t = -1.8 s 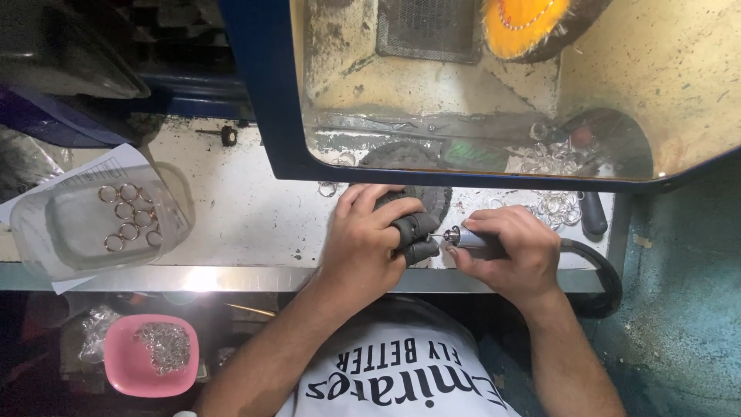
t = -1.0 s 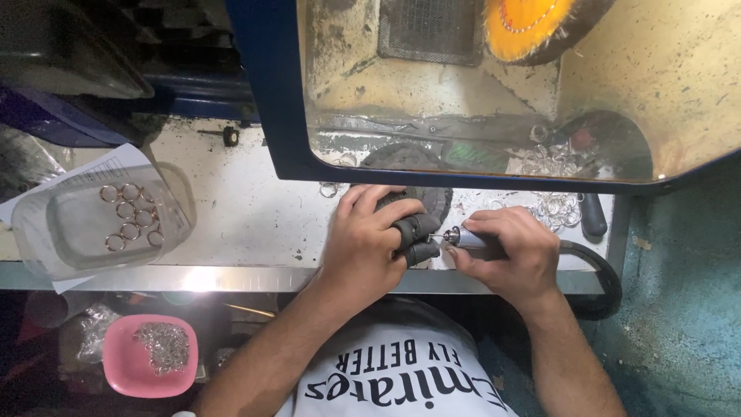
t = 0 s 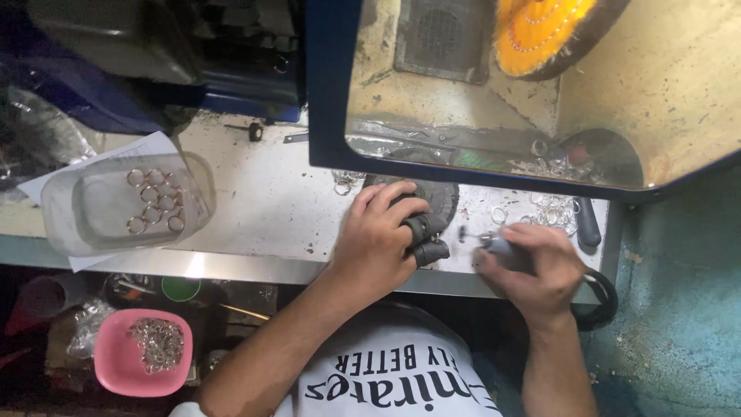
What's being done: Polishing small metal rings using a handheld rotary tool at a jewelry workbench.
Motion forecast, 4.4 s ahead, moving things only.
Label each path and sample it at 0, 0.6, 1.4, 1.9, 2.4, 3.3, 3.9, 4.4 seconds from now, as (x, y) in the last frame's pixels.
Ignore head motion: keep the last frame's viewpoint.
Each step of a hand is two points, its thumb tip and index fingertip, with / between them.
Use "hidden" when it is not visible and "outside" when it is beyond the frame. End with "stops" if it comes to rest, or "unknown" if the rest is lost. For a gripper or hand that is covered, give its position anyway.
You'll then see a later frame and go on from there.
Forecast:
gray handheld rotary tool: (505, 248) (518, 244) (520, 245) (604, 248) (571, 237) (526, 237) (469, 205) (490, 215)
small silver ring: (437, 239) (413, 227) hidden hidden hidden hidden hidden hidden
left hand: (413, 242)/(424, 234) (415, 249)/(398, 219) (361, 200)/(311, 189) (401, 287)/(396, 251) (408, 269)/(402, 243) (417, 297)/(410, 267) (412, 277)/(401, 250) (404, 243)/(415, 235)
right hand: (476, 246)/(506, 232) (495, 241)/(521, 232) (498, 239)/(523, 233) (569, 242)/(615, 236) (552, 241)/(568, 218) (505, 240)/(508, 228) (437, 228)/(462, 185) (445, 237)/(473, 197)

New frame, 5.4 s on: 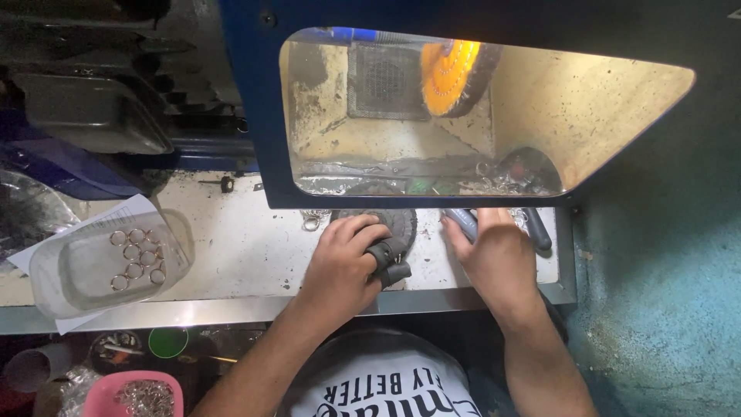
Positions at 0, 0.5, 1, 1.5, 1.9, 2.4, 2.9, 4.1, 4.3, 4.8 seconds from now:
gray handheld rotary tool: (464, 221) (471, 220) (434, 230) (452, 256) (438, 260) stops
right hand: (453, 229)/(474, 217) (461, 225)/(481, 217) (406, 255)/(437, 212) (431, 265)/(446, 242) (411, 267)/(426, 243) stops

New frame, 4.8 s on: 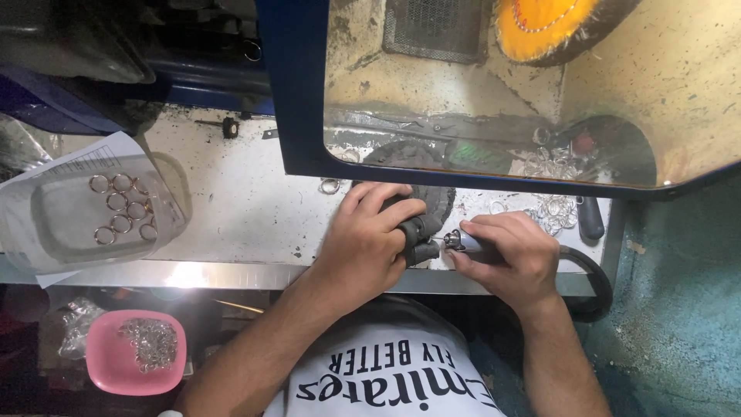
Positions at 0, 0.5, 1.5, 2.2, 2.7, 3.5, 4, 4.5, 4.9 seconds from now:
gray handheld rotary tool: (477, 244) (476, 243) (477, 244) (476, 245) (537, 245) (530, 245) (532, 248) (577, 244) (613, 267)
left hand: (396, 244)/(412, 239) (394, 244)/(412, 238) (397, 244)/(412, 238) (398, 244)/(413, 237) (398, 241)/(402, 239) (428, 254)/(404, 242) (355, 198)/(303, 193) (339, 270)/(317, 240) (315, 246)/(299, 221)
right hand: (443, 248)/(463, 225) (443, 245)/(464, 222) (446, 246)/(464, 224) (446, 248)/(464, 224) (508, 244)/(539, 228) (501, 239)/(535, 228) (502, 243)/(535, 230) (560, 240)/(590, 226) (581, 257)/(609, 252)

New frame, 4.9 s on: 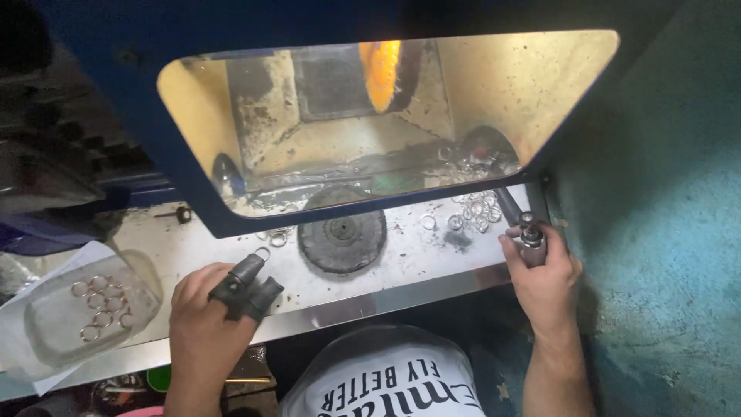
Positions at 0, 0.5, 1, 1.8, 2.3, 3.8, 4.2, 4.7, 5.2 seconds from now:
gray handheld rotary tool: (530, 241) (512, 234) (505, 224) (379, 238) (402, 234) (434, 212) (430, 208) (429, 210) (400, 223)
left hand: (272, 290)/(255, 273) (262, 284)/(239, 261) (263, 288)/(241, 262) (338, 292)/(327, 282) (348, 271)/(354, 261) (353, 273)/(356, 260) (349, 272)/(356, 263) (354, 271)/(357, 260) (360, 264)/(356, 254)
right hand: (503, 240)/(524, 229) (485, 237)/(504, 215) (482, 226)/(498, 204) (374, 249)/(364, 218) (376, 246)/(387, 207) (424, 219)/(437, 199) (422, 219)/(441, 204) (422, 220)/(438, 201) (375, 254)/(402, 204)

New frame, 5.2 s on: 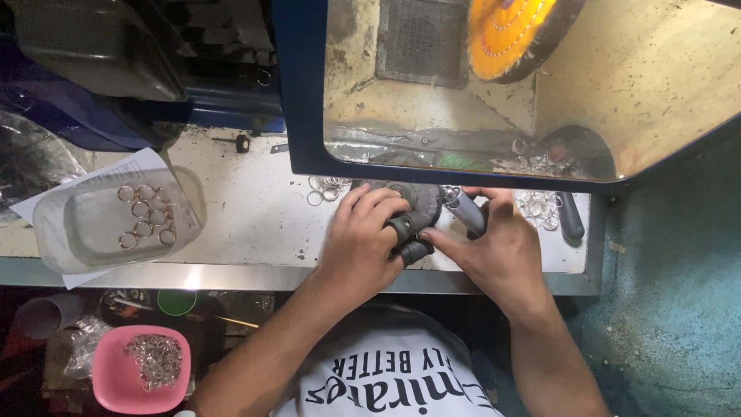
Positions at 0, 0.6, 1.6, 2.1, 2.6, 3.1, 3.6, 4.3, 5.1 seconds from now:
gray handheld rotary tool: (465, 210) (469, 249) (461, 247) stops
left hand: (410, 241)/(409, 231) (403, 241)/(406, 234) (395, 244)/(406, 235) stops
right hand: (430, 235)/(472, 191) (441, 248)/(460, 227) (439, 248)/(452, 225) (435, 249)/(448, 226) (434, 248)/(451, 225) (435, 245)/(456, 225) (440, 244)/(459, 225) (436, 246)/(453, 225) (437, 249)/(453, 228)

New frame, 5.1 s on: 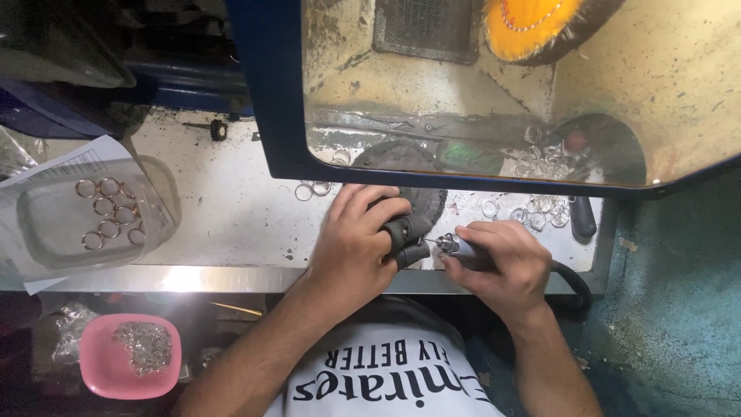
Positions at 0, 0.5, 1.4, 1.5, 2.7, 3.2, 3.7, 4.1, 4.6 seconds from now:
gray handheld rotary tool: (467, 250) (469, 246) (471, 244) (470, 244) (503, 223) (487, 210) (506, 195) (505, 196) (479, 204)
right hand: (440, 251)/(458, 228) (439, 247)/(458, 226) (441, 246)/(459, 223) (439, 247)/(459, 225) (460, 241)/(504, 200) (457, 225)/(493, 191) (490, 191)/(517, 189) (491, 196)/(517, 195) (439, 222)/(492, 194)

